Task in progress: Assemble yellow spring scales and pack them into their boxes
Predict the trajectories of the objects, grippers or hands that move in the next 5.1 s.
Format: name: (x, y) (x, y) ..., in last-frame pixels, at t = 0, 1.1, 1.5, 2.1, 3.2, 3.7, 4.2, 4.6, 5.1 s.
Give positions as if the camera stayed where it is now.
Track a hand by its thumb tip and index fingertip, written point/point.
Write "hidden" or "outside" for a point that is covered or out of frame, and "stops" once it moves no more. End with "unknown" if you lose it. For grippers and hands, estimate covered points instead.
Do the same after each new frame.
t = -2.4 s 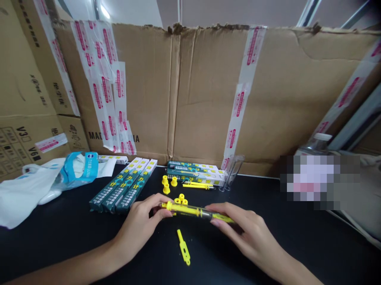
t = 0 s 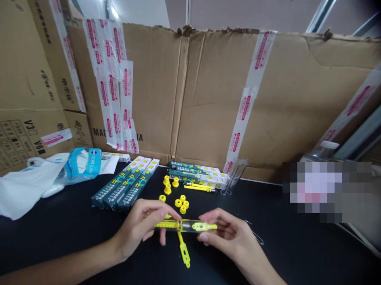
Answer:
clear tube spring scale with yellow insert: (177, 226) (174, 213) (172, 224) (175, 216) (175, 217) (177, 221) (177, 224) (177, 227) (177, 229)
yellow flanged end cap: (168, 189) (168, 189) (167, 189) (217, 208) (217, 210) (210, 216) (206, 223) (204, 227) (205, 229)
left hand: (170, 211)/(181, 222) (177, 217)/(173, 214) (179, 230)/(177, 222) (180, 221)/(177, 216) (179, 221)/(176, 217) (180, 225)/(177, 219) (179, 230)/(179, 223) (179, 232)/(179, 226) (181, 234)/(178, 229)
right hand: (198, 236)/(200, 222) (201, 200)/(192, 199) (168, 192)/(165, 185) (214, 210)/(214, 205) (217, 212)/(209, 206) (211, 220)/(208, 212) (202, 232)/(201, 215) (203, 235)/(203, 225) (203, 239)/(210, 232)

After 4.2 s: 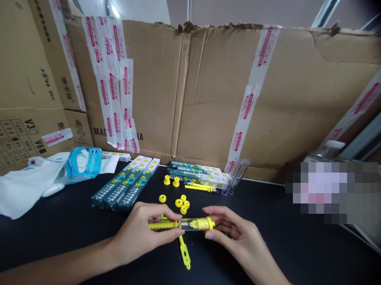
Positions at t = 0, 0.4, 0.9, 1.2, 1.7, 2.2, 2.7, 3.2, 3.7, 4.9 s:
clear tube spring scale with yellow insert: (177, 225) (178, 228) (177, 230) (178, 231) (178, 225) (173, 207) (176, 213) (177, 217) (177, 222) (181, 222)
yellow flanged end cap: (207, 224) (205, 227) (206, 230) (206, 229) (209, 222) (200, 198) (203, 206) (207, 211) (210, 218) (210, 209)
yellow round nut: (186, 204) (186, 204) (186, 204) (186, 204) (186, 204) (197, 205) (209, 206) (214, 210) (217, 217) (217, 207)
left hand: (180, 231)/(179, 224) (179, 232)/(179, 227) (181, 235)/(178, 230) (181, 236)/(177, 231) (182, 230)/(180, 222) (178, 211)/(175, 208) (179, 217)/(177, 212) (179, 222)/(175, 219) (180, 228)/(175, 223) (179, 246)/(181, 207)
right hand: (203, 233)/(202, 216) (203, 236)/(204, 225) (203, 240)/(211, 233) (204, 240)/(210, 230) (208, 232)/(204, 207) (199, 214)/(189, 208) (213, 208)/(205, 203) (215, 213)/(210, 205) (216, 212)/(213, 222) (218, 210)/(210, 203)

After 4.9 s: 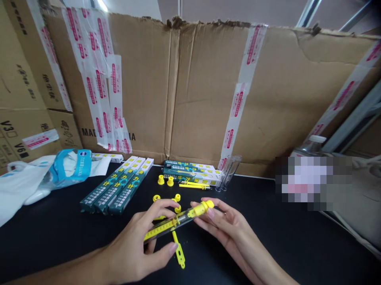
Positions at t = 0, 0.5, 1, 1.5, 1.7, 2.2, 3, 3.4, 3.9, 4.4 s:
clear tube spring scale with yellow insert: (174, 222) (190, 207) (195, 216) (194, 226) stops
yellow flanged end cap: (202, 208) (214, 194) (216, 194) (214, 197) (214, 197) (215, 198) (214, 199) stops
yellow round nut: (210, 205) (221, 191) (222, 189) (218, 191) (219, 192) (219, 192) (219, 193) stops
left hand: (173, 247)/(175, 207) (170, 225)/(184, 203) (179, 259)/(189, 212) (175, 284)/(192, 224) outside/(193, 225) outside/(192, 225) outside/(191, 226) outside/(192, 226) outside/(192, 225) (174, 284)/(192, 225)
right hand: (210, 208)/(202, 201) (221, 193)/(215, 189) (224, 192)/(216, 183) (221, 197)/(213, 182) (221, 198)/(213, 183) (219, 198)/(215, 193) (219, 198)/(212, 187) (218, 199)/(212, 188) (217, 199)/(213, 193) (218, 200)/(215, 198)

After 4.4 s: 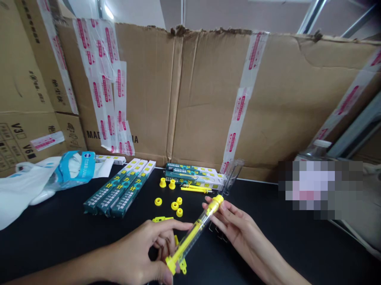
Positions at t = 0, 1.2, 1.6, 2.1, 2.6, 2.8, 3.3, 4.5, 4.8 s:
clear tube spring scale with yellow insert: (195, 230) (196, 231) (195, 230) (196, 229) (197, 216) (197, 217) (196, 220) (196, 225) (196, 225)
yellow flanged end cap: (215, 204) (216, 204) (216, 203) (218, 202) (222, 199) (221, 199) (217, 200) stops
yellow round nut: (220, 199) (221, 199) (221, 198) (224, 197) (228, 195) (227, 195) (223, 196) stops
left hand: outside/(194, 229) outside/(193, 232) outside/(193, 231) (178, 284)/(192, 232) (176, 249)/(180, 221) (176, 258)/(181, 226) (177, 265)/(181, 229) (171, 268)/(185, 232) (167, 265)/(185, 234)
right hand: (220, 204)/(217, 202) (220, 202)/(217, 202) (221, 202)/(215, 184) (223, 201)/(216, 186) (227, 198)/(218, 189) (227, 199)/(217, 189) (224, 199)/(215, 192) (219, 201)/(214, 192) (220, 201)/(215, 196)

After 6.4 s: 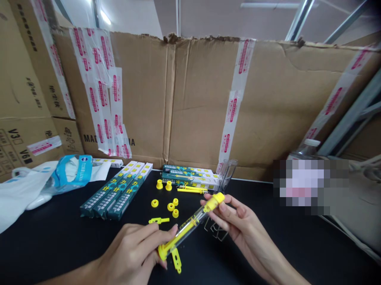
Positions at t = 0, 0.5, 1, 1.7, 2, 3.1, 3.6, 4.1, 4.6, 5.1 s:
clear tube spring scale with yellow insert: (192, 224) (192, 224) (192, 224) (192, 224) (191, 224) (191, 219) (191, 216) (192, 221) (191, 216) (192, 220)
left hand: (153, 241)/(177, 233) (156, 241)/(179, 233) (156, 242)/(179, 232) (159, 241)/(179, 233) (159, 243)/(179, 234) (158, 242)/(178, 224) (158, 237)/(180, 221) (160, 241)/(179, 223) (161, 237)/(179, 221) (160, 241)/(179, 223)
right hand: (218, 201)/(216, 199) (218, 202)/(220, 202) (217, 201)/(212, 193) (217, 201)/(212, 193) (217, 200)/(216, 197) (221, 198)/(215, 184) (219, 197)/(213, 187) (218, 197)/(213, 196) (220, 195)/(213, 189) (219, 196)/(214, 189)

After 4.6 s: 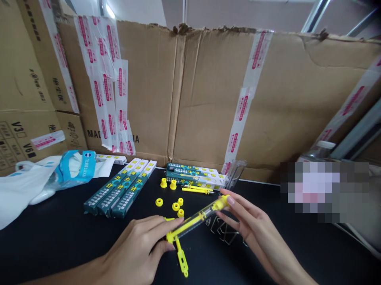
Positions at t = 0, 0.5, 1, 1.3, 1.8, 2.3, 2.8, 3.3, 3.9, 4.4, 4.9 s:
clear tube spring scale with yellow insert: (199, 218) (199, 221) (200, 225) (199, 225) (198, 228) stops
left hand: (166, 238)/(186, 222) (166, 242)/(186, 224) (168, 248)/(187, 228) (165, 246)/(186, 230) (162, 248)/(184, 235) (162, 247)/(184, 235) (162, 246)/(184, 235) (162, 247)/(184, 238) (160, 248)/(183, 237) (161, 248)/(181, 247) (161, 247)/(184, 240)
right hand: (230, 197)/(221, 189) (229, 197)/(222, 190) (229, 198)/(222, 188) (229, 199)/(221, 191) (228, 203)/(221, 188) (228, 202)/(221, 190) (227, 204)/(226, 206) (227, 204)/(223, 205) (225, 202)/(218, 189) (227, 205)/(223, 206) (227, 203)/(219, 189)

